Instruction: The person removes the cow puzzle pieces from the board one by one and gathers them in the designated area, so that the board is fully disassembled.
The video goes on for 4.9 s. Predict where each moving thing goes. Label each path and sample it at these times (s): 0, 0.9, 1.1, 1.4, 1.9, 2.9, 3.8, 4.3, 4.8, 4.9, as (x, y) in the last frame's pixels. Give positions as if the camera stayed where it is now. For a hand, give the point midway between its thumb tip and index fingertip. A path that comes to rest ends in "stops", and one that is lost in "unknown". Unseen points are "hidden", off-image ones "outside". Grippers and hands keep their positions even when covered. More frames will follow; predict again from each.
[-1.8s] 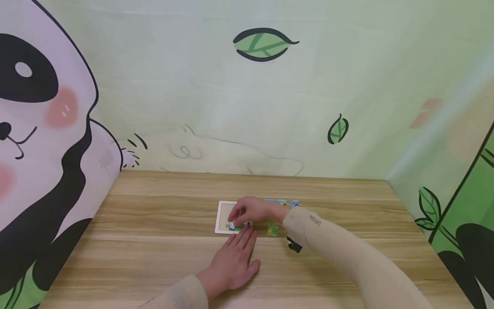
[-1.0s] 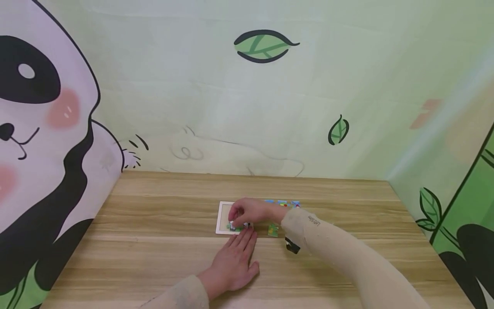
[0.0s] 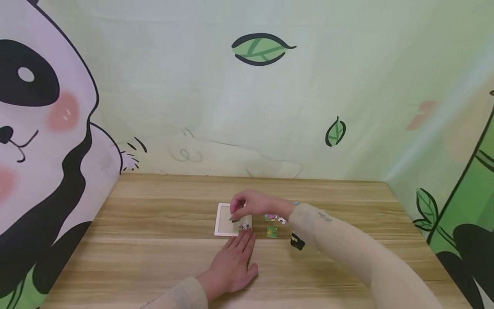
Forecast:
green and white puzzle edge piece: (235, 220) (259, 213) (265, 212) (272, 212) (284, 220) (285, 230) stops
right hand: (232, 211) (253, 206) (258, 204) (266, 205) (276, 213) (278, 223) (278, 225) (273, 225) stops

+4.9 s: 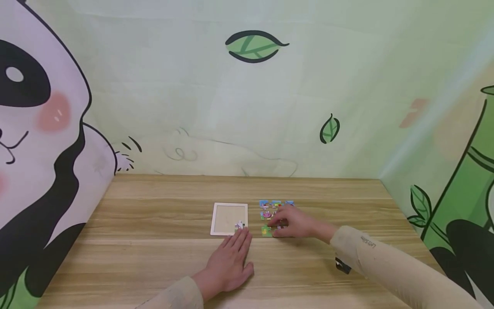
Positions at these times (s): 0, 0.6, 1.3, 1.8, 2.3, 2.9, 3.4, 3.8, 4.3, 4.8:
right hand: (267, 225) (263, 219) (242, 212) (235, 216) (234, 219) (234, 221) (233, 219) (233, 219) (233, 218) (237, 210)

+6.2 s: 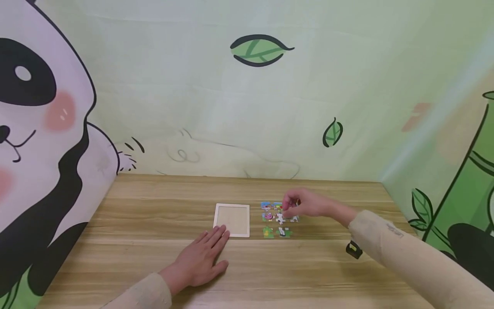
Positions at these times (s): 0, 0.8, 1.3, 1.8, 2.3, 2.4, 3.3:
cow-patterned puzzle corner piece: (288, 215) (300, 227) (300, 232) stops
right hand: (279, 209) (292, 221) (291, 224) (288, 223) (288, 223) (288, 223) (290, 227)

